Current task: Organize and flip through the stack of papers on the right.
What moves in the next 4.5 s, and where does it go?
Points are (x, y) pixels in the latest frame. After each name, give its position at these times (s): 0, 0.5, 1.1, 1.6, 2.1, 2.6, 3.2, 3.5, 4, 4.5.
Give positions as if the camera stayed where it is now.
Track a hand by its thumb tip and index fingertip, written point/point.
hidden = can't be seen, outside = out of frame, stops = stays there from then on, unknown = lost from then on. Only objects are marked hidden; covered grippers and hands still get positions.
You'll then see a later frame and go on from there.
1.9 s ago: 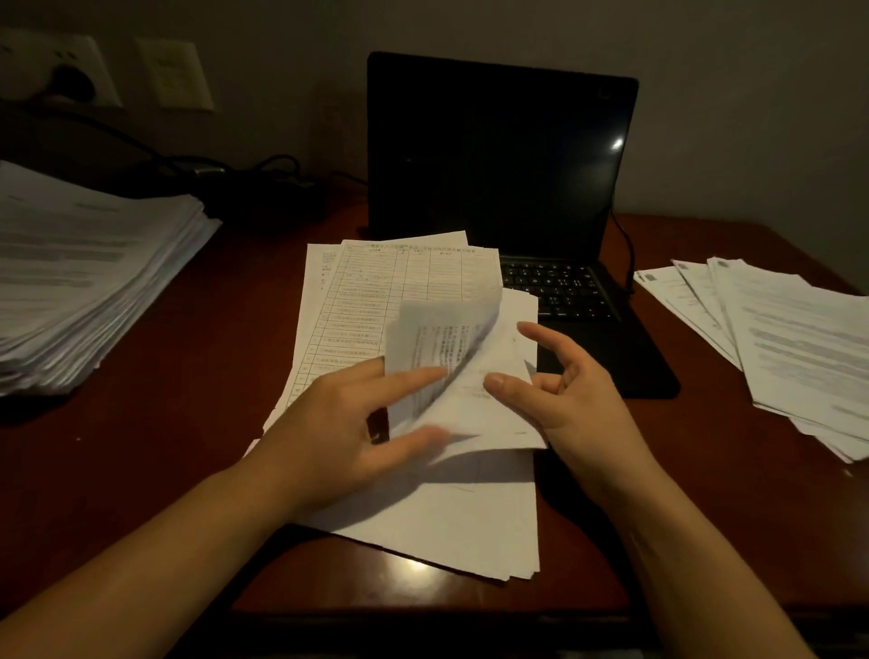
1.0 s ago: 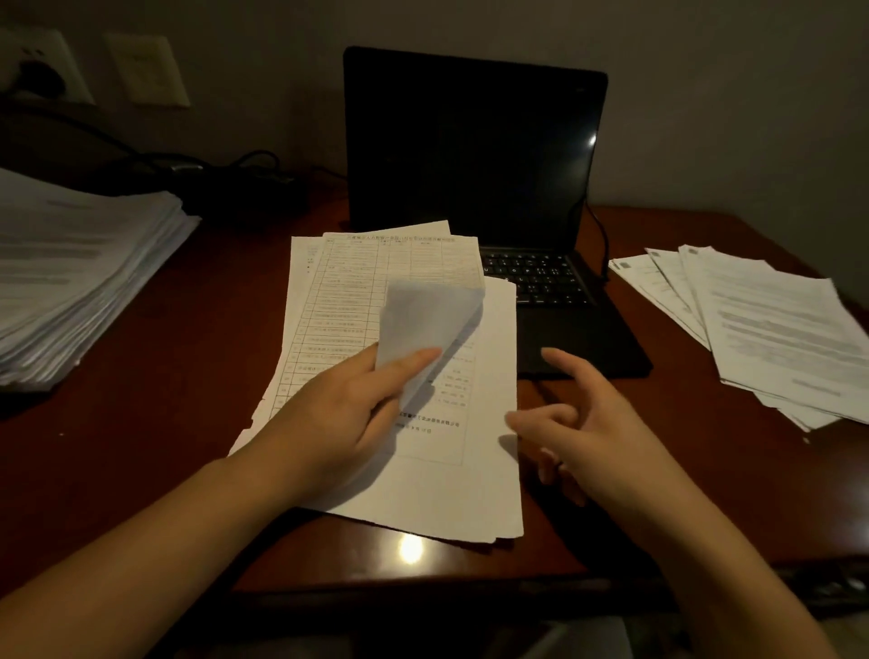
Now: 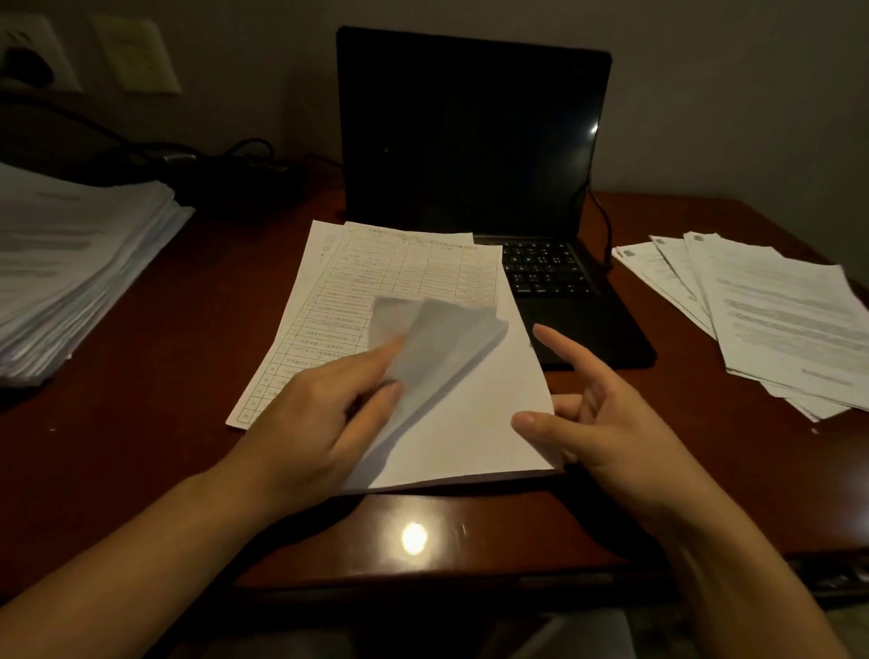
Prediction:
stack of table forms with red stamp: (401, 348) (405, 347) (407, 346) (399, 340) (398, 339) (356, 201) (377, 126) (384, 178) (347, 189) (228, 157)
left hand: (404, 386)/(438, 354) (415, 409)/(441, 366) (420, 401)/(411, 410) (440, 450)/(445, 378) (428, 399)/(430, 313) (305, 281)/(308, 259) (332, 259)/(318, 228) (350, 301)/(348, 271) (334, 298)/(320, 261) (239, 253)/(196, 141)
right hand: (515, 419)/(541, 318) (514, 398)/(543, 318) (560, 369)/(570, 341) (509, 368)/(528, 308) (477, 362)/(466, 352) (474, 322)/(475, 281) (514, 210)/(530, 170) (476, 262)/(507, 208) (443, 281)/(467, 226) (384, 246)/(401, 193)

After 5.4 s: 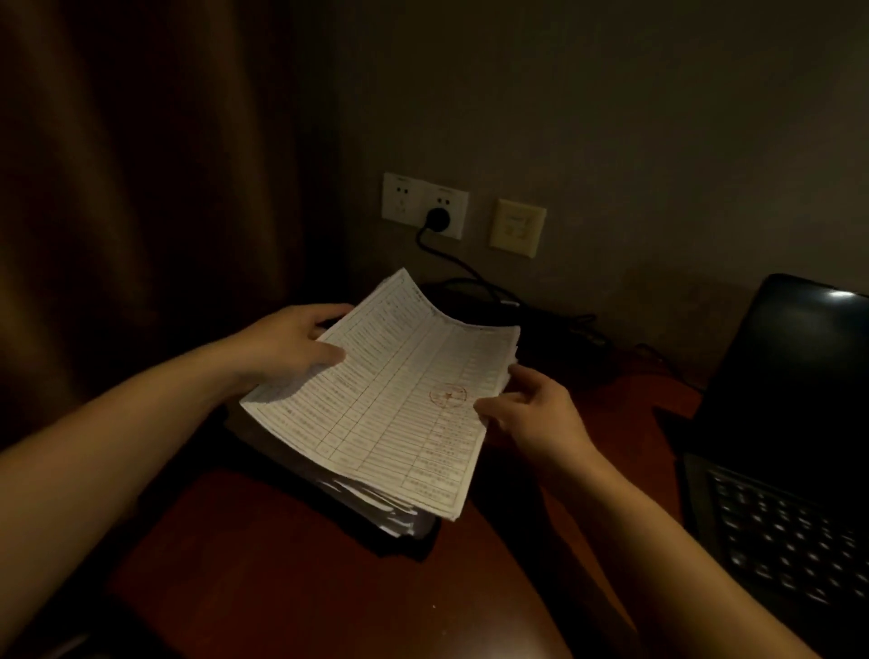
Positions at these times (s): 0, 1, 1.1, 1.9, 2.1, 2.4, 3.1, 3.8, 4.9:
stack of table forms with red stamp: (396, 387) (385, 390) (387, 391) (498, 422) stops
left hand: (345, 357)/(360, 311) (356, 379)/(355, 331) (366, 382)/(356, 329) outside outside outside outside outside outside
right hand: (477, 405)/(511, 359) (412, 402)/(453, 377) (428, 399)/(466, 378) outside outside outside outside outside outside

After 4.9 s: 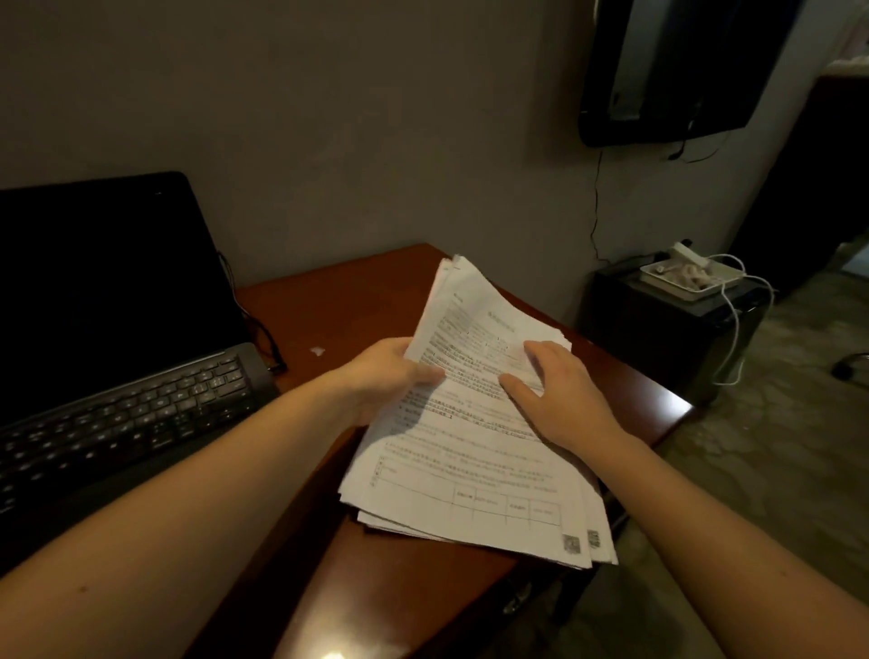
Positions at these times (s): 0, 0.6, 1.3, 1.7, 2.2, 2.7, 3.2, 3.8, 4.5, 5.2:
stack of printed text documents: (475, 414) (106, 449) outside outside outside outside outside outside outside outside
left hand: (443, 375)/(454, 360) outside outside outside outside outside outside outside outside outside
right hand: (498, 373)/(522, 338) (186, 447)/(230, 335) outside/(2, 495) outside/(16, 492) outside/(26, 497) outside/(5, 504) outside/(6, 503) outside outside outside

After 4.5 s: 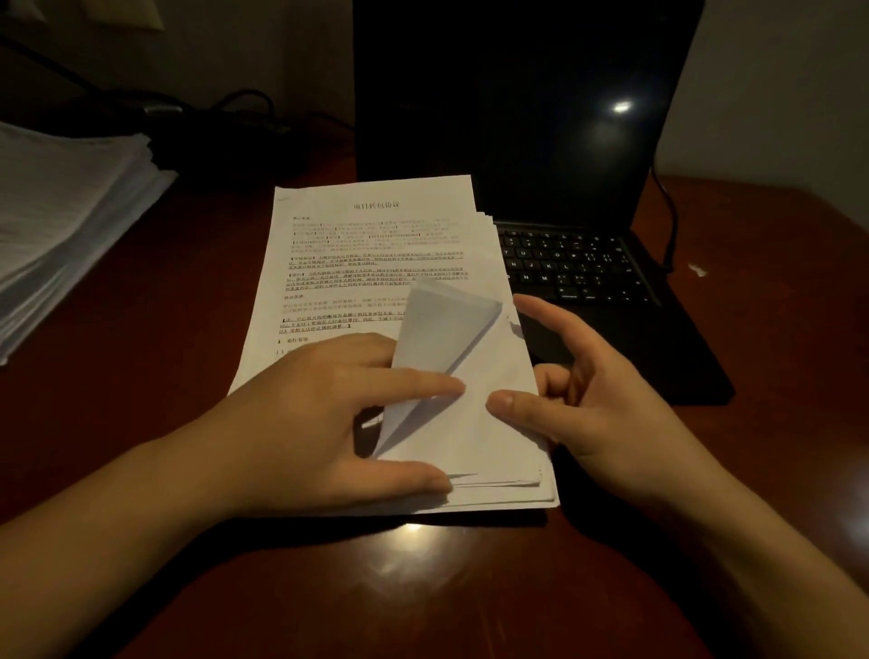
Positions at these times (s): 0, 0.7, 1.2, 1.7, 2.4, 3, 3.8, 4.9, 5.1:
stack of printed text documents: (391, 340) (390, 340) (391, 343) (391, 360) stops
bundle of text pages with QR code: hidden hidden hidden (420, 352) (421, 156) (471, 76) (277, 154) outside outside
left hand: (444, 473)/(463, 381) (403, 385)/(468, 343) (409, 367)/(452, 260) (451, 430)/(476, 292) (306, 148)/(292, 91) (321, 102)/(337, 81) (148, 153)/(147, 73) outside outside
right hand: (493, 405)/(518, 288) (504, 432)/(516, 290) (514, 431)/(523, 294) (521, 350)/(498, 367) (552, 221)/(524, 183) (550, 126)/(578, 62) (374, 126)/(382, 79) outside/(43, 235) outside/(67, 221)

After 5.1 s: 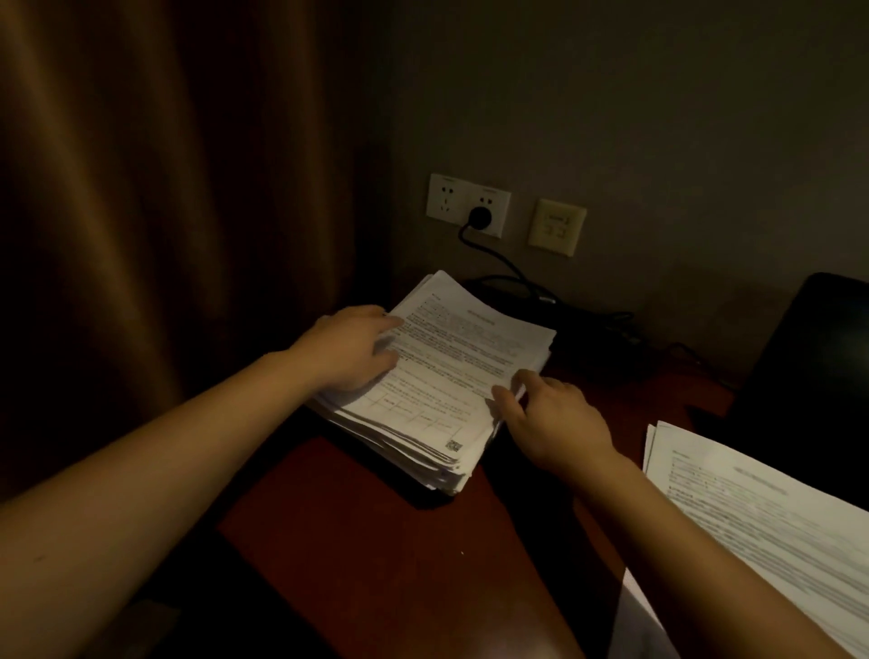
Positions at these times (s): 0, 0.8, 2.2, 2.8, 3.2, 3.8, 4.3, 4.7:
bundle of text pages with QR code: (434, 370) (504, 379) stops
left hand: (400, 353)/(400, 314) outside/(865, 658) outside outside outside outside outside outside
right hand: (493, 388)/(513, 385) outside outside outside outside outside outside outside

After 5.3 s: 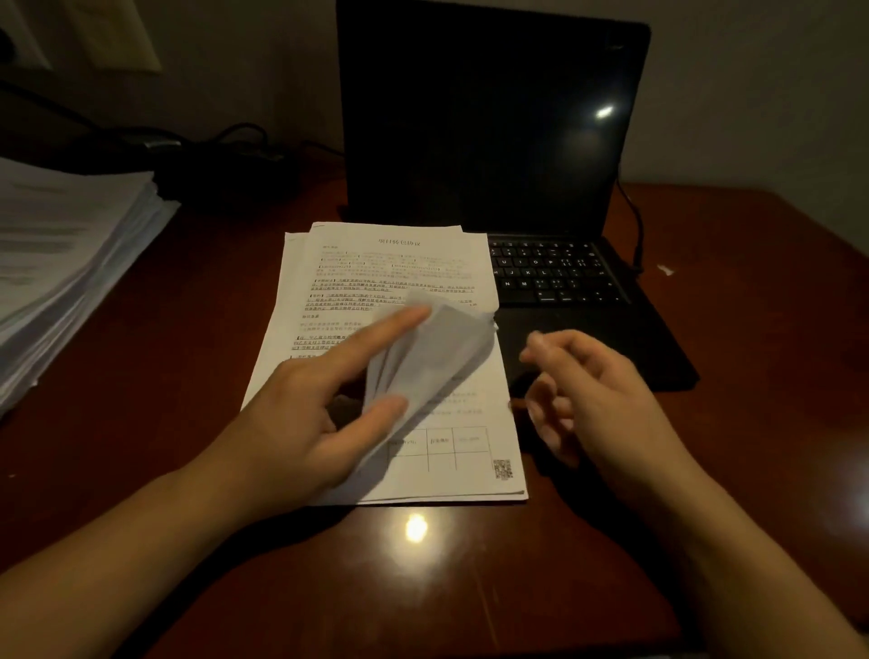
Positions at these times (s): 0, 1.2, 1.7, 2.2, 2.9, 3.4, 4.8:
stack of printed text documents: (387, 367) (387, 367) (387, 367) (387, 367) (387, 367) (387, 367) (425, 368)
bundle of text pages with QR code: hidden (420, 43) (433, 41) (336, 87) outside outside outside
left hand: (416, 406)/(431, 308) (314, 155)/(303, 97) (344, 188)/(334, 161) (268, 213)/(208, 105) outside outside (320, 253)/(329, 269)
right hand: (533, 335)/(517, 359) (537, 194)/(514, 158) (514, 194)/(517, 144) (448, 201)/(459, 144) (64, 249)/(54, 213) (17, 271)/(88, 199) (467, 314)/(488, 255)

